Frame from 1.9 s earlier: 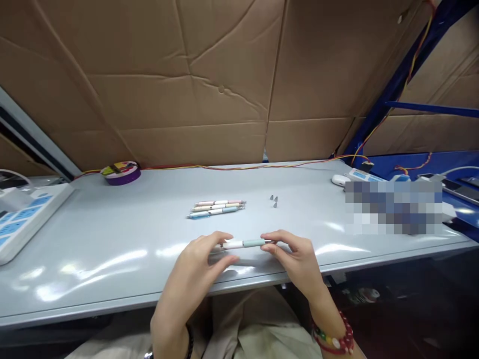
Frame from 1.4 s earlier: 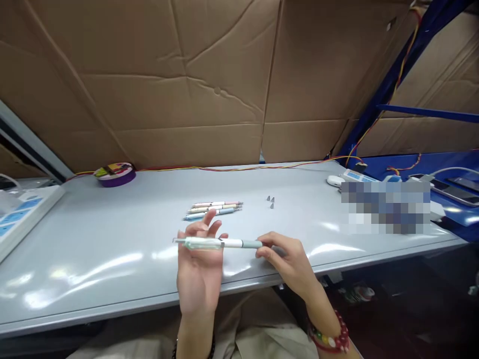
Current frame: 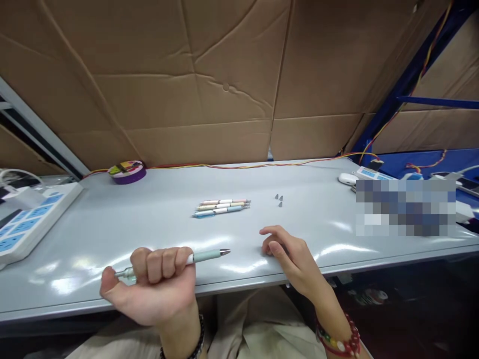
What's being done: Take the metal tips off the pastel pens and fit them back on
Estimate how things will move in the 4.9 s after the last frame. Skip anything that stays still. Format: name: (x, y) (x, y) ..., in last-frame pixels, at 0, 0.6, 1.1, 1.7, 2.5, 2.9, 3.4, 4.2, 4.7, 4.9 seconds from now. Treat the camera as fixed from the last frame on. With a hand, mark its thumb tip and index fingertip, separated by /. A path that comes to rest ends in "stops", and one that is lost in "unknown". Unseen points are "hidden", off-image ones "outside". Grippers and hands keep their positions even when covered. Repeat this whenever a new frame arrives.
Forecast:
mint green pen: (171, 263) (227, 263) (226, 254) (226, 256) (180, 259) (187, 256) (228, 250) (275, 208) stops
light blue pen: (221, 211) (221, 211) (221, 211) (221, 211) (221, 211) (221, 211) (221, 211) (216, 211) (230, 235) (235, 237)
left hand: (105, 266)/(143, 280) (182, 249)/(201, 270) (181, 243)/(198, 264) (177, 241)/(197, 264) (126, 262)/(149, 274) (136, 259)/(154, 275) (179, 241)/(202, 246) (137, 251)/(145, 252) (234, 234)/(234, 222) (237, 238)/(242, 237)
right hand: (269, 242)/(259, 237) (263, 254)/(274, 280) (257, 256)/(263, 258) (254, 263)/(262, 265) (299, 255)/(277, 251) (277, 251)/(265, 250) (273, 254)/(271, 252) (244, 217)/(236, 212) (247, 226)/(244, 229) (273, 207)/(271, 206)

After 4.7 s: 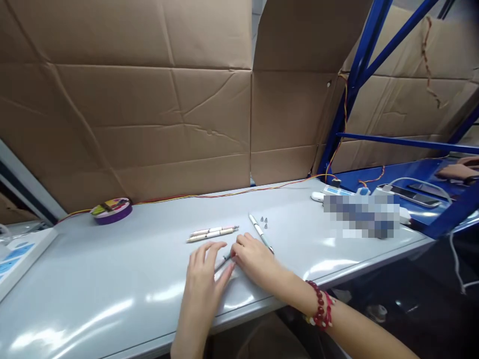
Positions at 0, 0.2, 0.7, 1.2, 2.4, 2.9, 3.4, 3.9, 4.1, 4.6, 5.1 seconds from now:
light blue pen: (223, 262) (227, 264) (227, 267) (223, 268) (208, 260) (211, 262) (211, 264) (213, 263) (217, 261) (224, 268) (226, 272)
metal cone pen tip: (266, 225) hidden hidden hidden hidden hidden hidden hidden (253, 220) (251, 251) (247, 260)
small metal spring: hidden (244, 244) (244, 244) (244, 244) (234, 239) (233, 242) (233, 245) (235, 244) (237, 245) (244, 253) hidden
left hand: (227, 261)/(225, 249) (229, 265)/(235, 264) (233, 265)/(234, 270) (227, 266)/(227, 271) (210, 260)/(211, 263) (214, 261)/(215, 263) (216, 262)/(217, 264) (218, 262)/(218, 263) (219, 262)/(220, 263) (228, 268)/(228, 271) (229, 272)/(229, 276)
right hand: (239, 252)/(236, 256) (260, 229)/(258, 230) (268, 226)/(265, 222) (268, 228)/(266, 229) (236, 237)/(239, 241) (236, 239)/(237, 242) (241, 237)/(240, 246) (236, 241)/(234, 244) (250, 223)/(251, 228) (252, 254)/(250, 251) (248, 262)/(245, 260)

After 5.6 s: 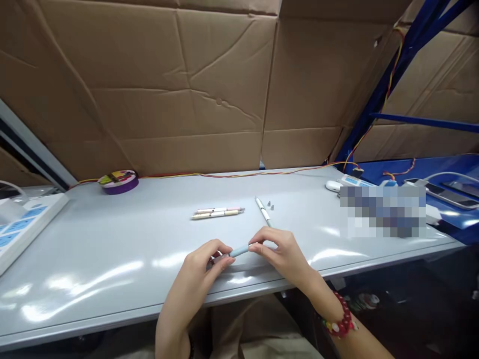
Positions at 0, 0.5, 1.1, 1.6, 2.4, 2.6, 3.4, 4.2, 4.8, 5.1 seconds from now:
light blue pen: (229, 255) (231, 259) (231, 263) (234, 257) (229, 266) (188, 292) (193, 277) (261, 214) (256, 216) (256, 216)
metal cone pen tip: (251, 246) (254, 251) (256, 256) (263, 251) (252, 263) (249, 266) (241, 282) (271, 230) (266, 234) (263, 236)
left hand: (231, 256)/(231, 260) (232, 258)/(233, 263) (234, 263)/(233, 267) (235, 261)/(235, 262) (173, 286)/(218, 283) (110, 312)/(170, 314) (132, 271)/(164, 294) (147, 267)/(148, 270) (148, 265)/(150, 270) (146, 266)/(146, 272)
right hand: (249, 244)/(250, 252) (254, 253)/(252, 256) (254, 254)/(260, 264) (249, 254)/(251, 256) (270, 231)/(262, 254) (276, 233)/(259, 243) (239, 286)/(234, 272) (267, 229)/(262, 227) (261, 229)/(258, 226) (248, 217)/(245, 219)

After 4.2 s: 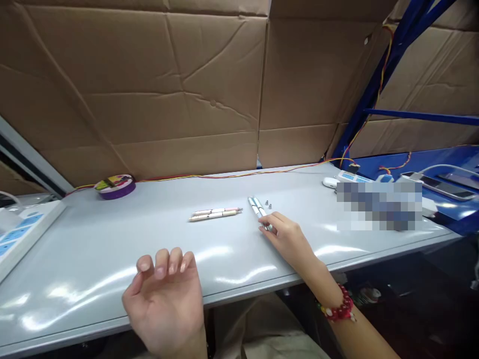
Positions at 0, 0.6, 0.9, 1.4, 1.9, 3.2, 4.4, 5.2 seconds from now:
cream yellow pen: (214, 215) (214, 215) (214, 215) (215, 218) (207, 243) (217, 248) (223, 248) (229, 253)
metal cone pen tip: (268, 228) (263, 233) stops
metal cone pen tip: (270, 206) (270, 206) (270, 206) (270, 206) (270, 206) (256, 228) (258, 239) (260, 247)
left hand: (143, 272)/(145, 274) (144, 270)/(146, 274) (141, 270)/(142, 276) (128, 275)/(144, 280) (210, 247)/(211, 251) (217, 250)/(219, 258) (224, 248)/(225, 255) (228, 255)/(231, 261)
right hand: (265, 227)/(259, 226) (258, 228)/(256, 225) (246, 216)/(242, 219) (242, 218)/(238, 219) (229, 236)/(226, 239) (262, 230)/(258, 228) (265, 241)/(261, 239) (261, 242)/(264, 252)

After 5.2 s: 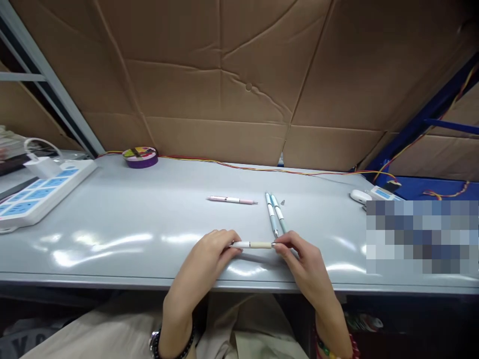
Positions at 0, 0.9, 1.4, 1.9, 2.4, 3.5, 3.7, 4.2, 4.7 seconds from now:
cream yellow pen: (244, 244) (243, 249) (244, 250) (244, 251) (250, 252) (264, 246) (253, 252) (199, 253) (164, 256)
metal cone pen tip: (274, 245) (271, 252) (272, 253) (272, 255) (283, 257) (303, 262) (295, 258) (243, 260) (209, 251)
left hand: (239, 246)/(241, 252) (238, 249)/(238, 256) (239, 251)/(240, 257) (241, 252)/(242, 259) (245, 252)/(247, 259) (252, 247)/(252, 230) (226, 250)/(205, 239) (149, 237)/(175, 263) (119, 242)/(132, 270)
right hand: (276, 241)/(276, 251) (271, 247)/(270, 259) (271, 246)/(273, 264) (269, 250)/(275, 268) (267, 256)/(269, 258) (282, 252)/(286, 270) (277, 257)/(279, 266) (282, 271)/(269, 252) (284, 259)/(276, 267)

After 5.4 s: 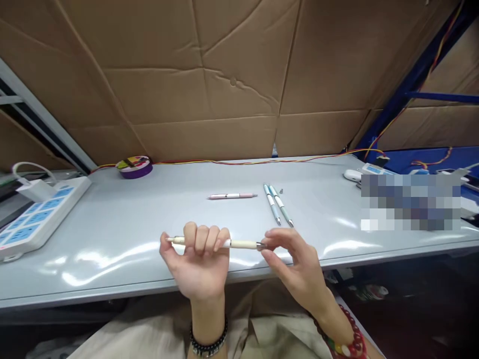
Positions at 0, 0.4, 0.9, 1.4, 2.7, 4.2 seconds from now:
cream yellow pen: (217, 242) (288, 192) (264, 201) stops
pink pen: (232, 196) (232, 196) (232, 196) (236, 203) (244, 230) (249, 246)
metal cone pen tip: (261, 245) (312, 209) (268, 219) stops
metal cone pen tip: (281, 191) (281, 191) hidden hidden (276, 217) (265, 241)
left hand: (167, 230)/(190, 255) (199, 222)/(196, 202) (248, 240)/(244, 223) (248, 239)/(245, 222) (252, 230)/(258, 224) (252, 244)/(262, 243)
right hand: (261, 253)/(258, 244) (304, 216)/(305, 210) (263, 209)/(266, 211) (260, 201)/(259, 202) (278, 219)/(275, 217) (268, 240)/(264, 243)

